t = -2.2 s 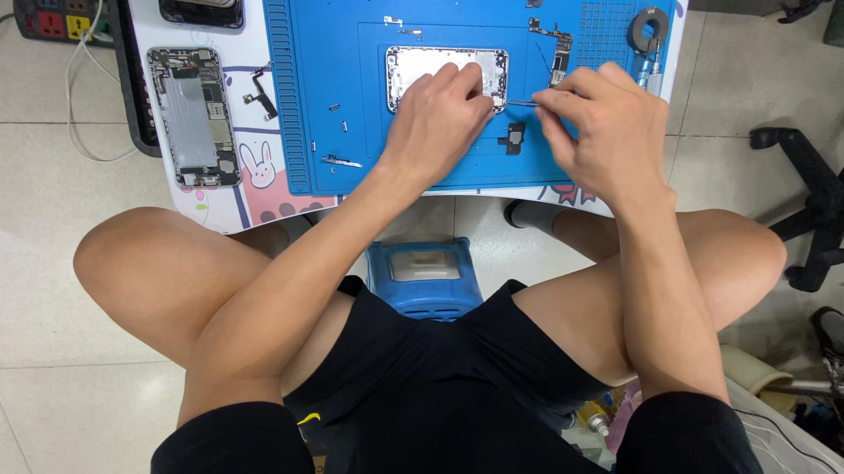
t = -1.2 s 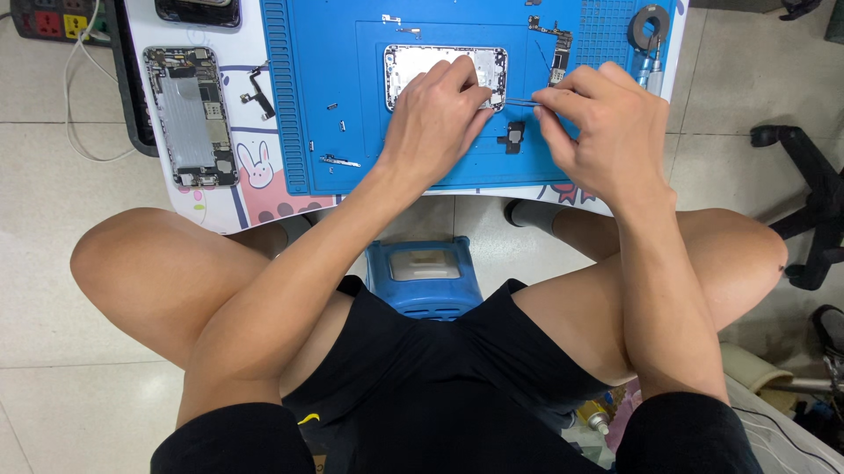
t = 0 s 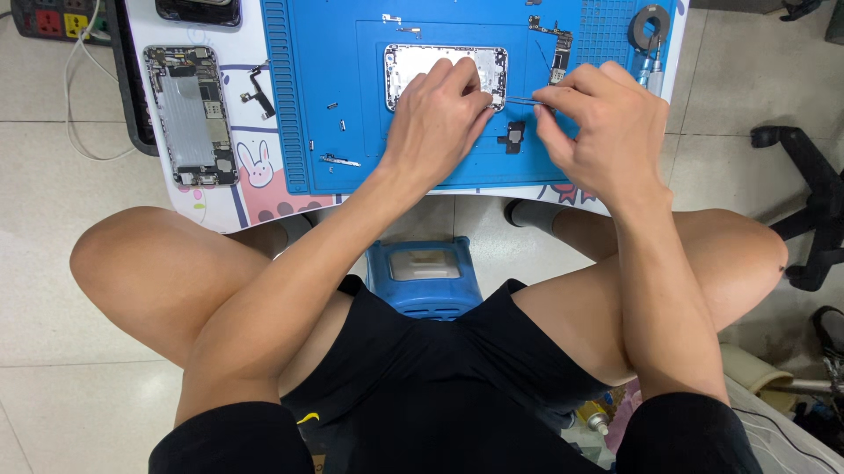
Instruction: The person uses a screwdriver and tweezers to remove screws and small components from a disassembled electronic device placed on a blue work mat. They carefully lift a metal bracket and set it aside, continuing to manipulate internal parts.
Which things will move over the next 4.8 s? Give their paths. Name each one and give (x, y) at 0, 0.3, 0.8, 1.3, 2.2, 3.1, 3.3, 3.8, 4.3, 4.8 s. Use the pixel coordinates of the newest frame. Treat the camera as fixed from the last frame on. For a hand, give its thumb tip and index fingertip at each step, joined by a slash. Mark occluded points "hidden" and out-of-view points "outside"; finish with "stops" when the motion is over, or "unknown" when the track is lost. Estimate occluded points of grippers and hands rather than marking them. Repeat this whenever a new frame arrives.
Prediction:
right hand: (538, 101)/(536, 98) (539, 100)/(537, 97) (539, 100)/(537, 97) (541, 100)/(537, 97) (531, 101)/(528, 96) (537, 100)/(530, 97) (537, 100)/(527, 100) (517, 103)/(507, 106) stops

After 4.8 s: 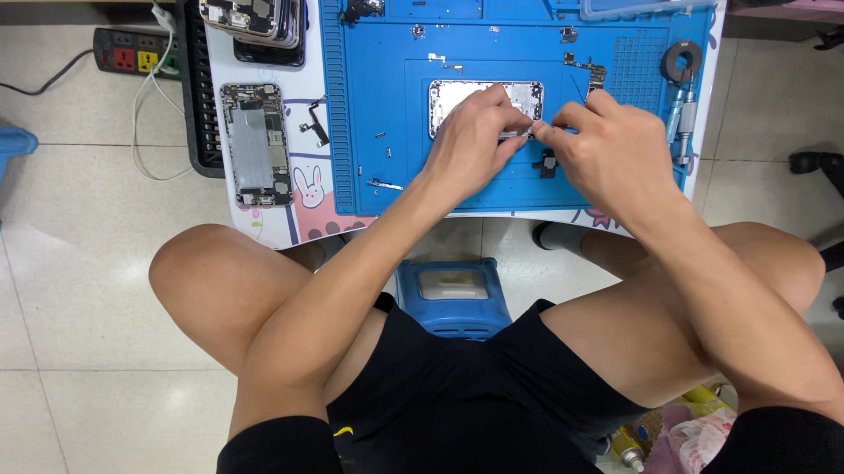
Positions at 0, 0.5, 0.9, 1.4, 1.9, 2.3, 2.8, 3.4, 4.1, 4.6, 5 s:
metal tweezers: hidden hidden (559, 130) (565, 127) (576, 126) (564, 130) (562, 133) (561, 126) (559, 135) stops
left hand: (521, 140)/(526, 130) (521, 140)/(528, 130) (522, 139)/(529, 130) (523, 135)/(535, 124) (529, 132)/(528, 132) (522, 135)/(530, 136) (528, 135)/(531, 131) (529, 134)/(532, 127) (530, 134)/(534, 129) (527, 137)/(532, 128) (523, 138)/(536, 115)
right hand: (559, 135)/(546, 134) (560, 136)/(546, 134) (564, 140)/(543, 129) (572, 135)/(543, 127) (575, 126)/(559, 118) (569, 130)/(559, 126) (569, 130)/(557, 125) (570, 122)/(558, 122) (565, 136)/(558, 128) (563, 133)/(557, 130) (566, 123)/(555, 128)

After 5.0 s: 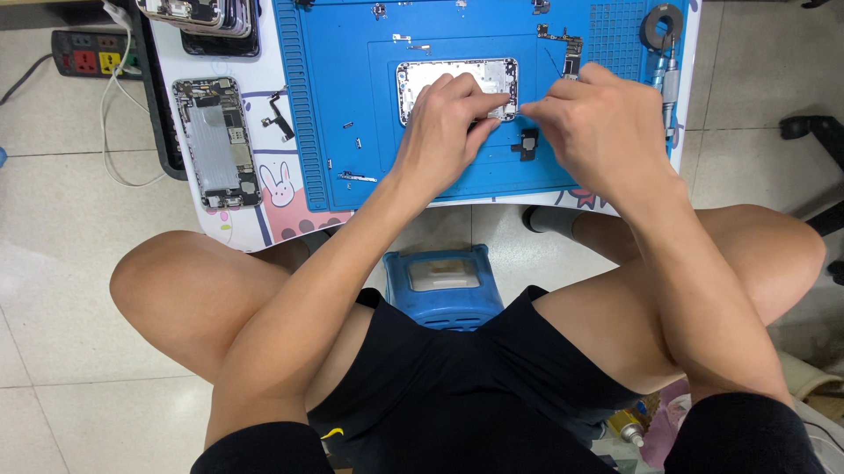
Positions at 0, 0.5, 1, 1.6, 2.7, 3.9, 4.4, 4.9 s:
metal tweezers: (526, 113) (527, 114) (525, 115) (525, 115) hidden (626, 111) (608, 140) (614, 145)
left hand: (497, 120)/(508, 94) (498, 119)/(507, 101) (497, 120)/(504, 101) (499, 115)/(505, 112) (497, 115)/(506, 111) (501, 116)/(507, 111) (496, 115)/(504, 118) (495, 126)/(507, 107)
right hand: (539, 101)/(528, 107) (535, 108)/(527, 108) (535, 105)/(530, 107) (534, 106)/(528, 110) (528, 99)/(520, 100) (609, 105)/(613, 81) (599, 141)/(601, 131) (681, 89)/(689, 89)

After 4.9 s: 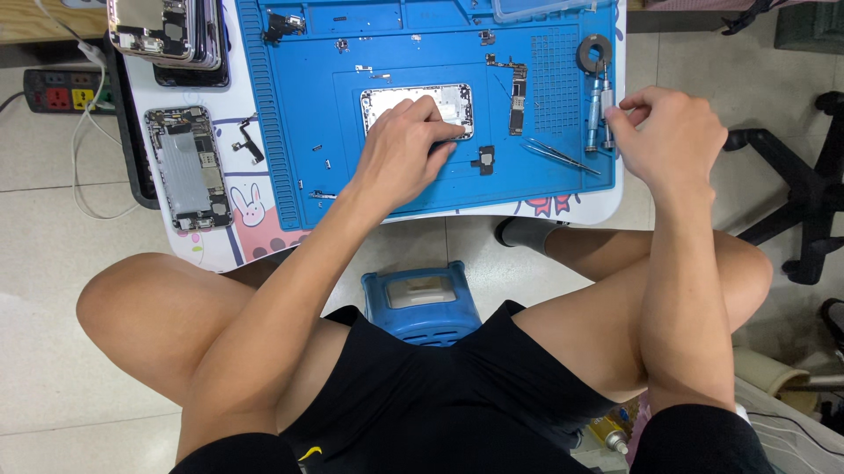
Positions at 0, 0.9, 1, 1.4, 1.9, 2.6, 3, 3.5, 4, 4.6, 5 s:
light blue precision screwdriver: (593, 116) (593, 103) (592, 104) (585, 104) (512, 134) (417, 197) (424, 206) (474, 154) (526, 99) (499, 106) (492, 106)
left hand: (452, 145)/(461, 127) (460, 145)/(462, 125) (460, 146)/(463, 125) (449, 131)/(453, 119) (346, 177)/(344, 178) (338, 182)/(343, 197) (343, 180)/(338, 189) (380, 138)/(387, 148) (424, 117)/(438, 124) (431, 114)/(454, 117) (431, 115)/(456, 116)
right hand: (614, 108)/(622, 108) (582, 119)/(601, 135) (586, 122)/(599, 139) (590, 111)/(604, 116) (557, 82)/(551, 94) (421, 188)/(431, 182) (431, 201)/(429, 194) (449, 163)/(447, 155) (486, 100)/(486, 101) (479, 106)/(481, 102) (476, 105)/(481, 102)

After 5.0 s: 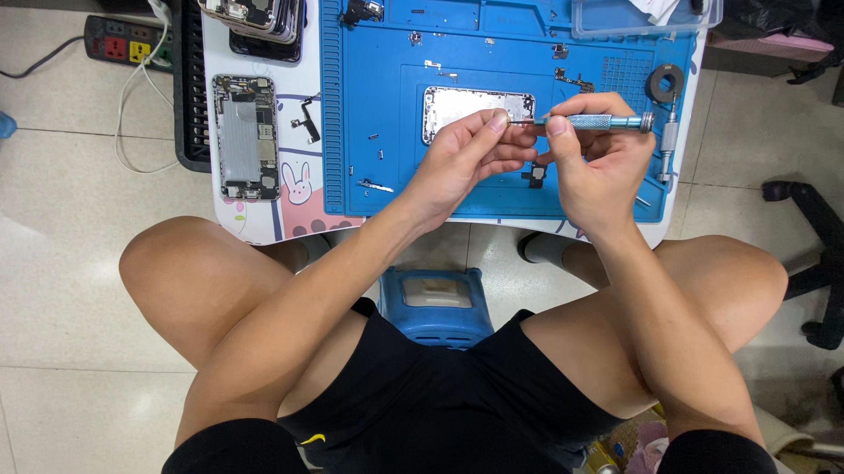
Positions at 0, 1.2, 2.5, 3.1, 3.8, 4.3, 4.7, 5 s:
light blue precision screwdriver: (585, 121) (586, 124) (554, 124) (549, 121) (541, 123) (529, 121) stops
left hand: (501, 120)/(523, 125) (510, 173)/(513, 153) (507, 176)/(515, 148) (499, 176)/(513, 145) (498, 177)/(511, 142) stops
right hand: (553, 117)/(556, 115) (558, 118)/(566, 124) (531, 123)/(534, 125) (525, 119)/(529, 120) (549, 106)/(544, 110) (545, 105)/(537, 106) (542, 108)/(538, 105) (542, 119)/(537, 109)

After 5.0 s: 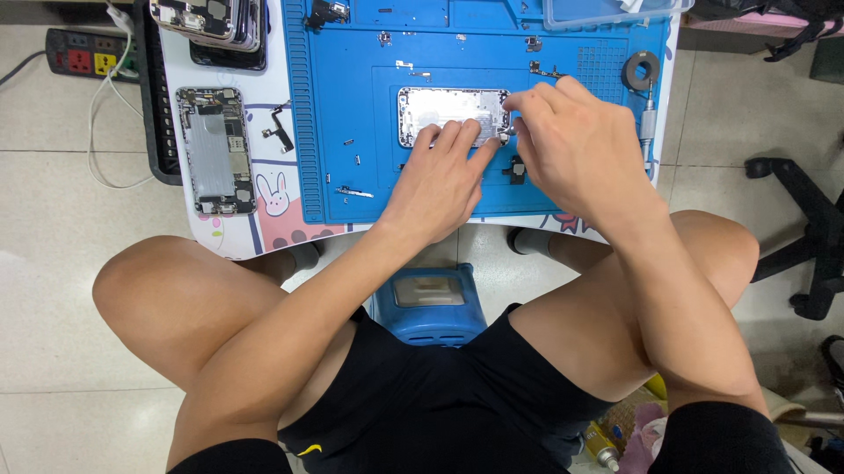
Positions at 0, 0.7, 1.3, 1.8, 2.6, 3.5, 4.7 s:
light blue precision screwdriver: (510, 121) (506, 119) (505, 121) (506, 119) hidden (578, 118) (656, 85)
right hand: (521, 114)/(516, 104) (512, 112)/(515, 97) (511, 108)/(523, 113) (505, 112)/(532, 121) (507, 118)/(511, 111) (566, 101)/(572, 83) (696, 69)/(656, 84)

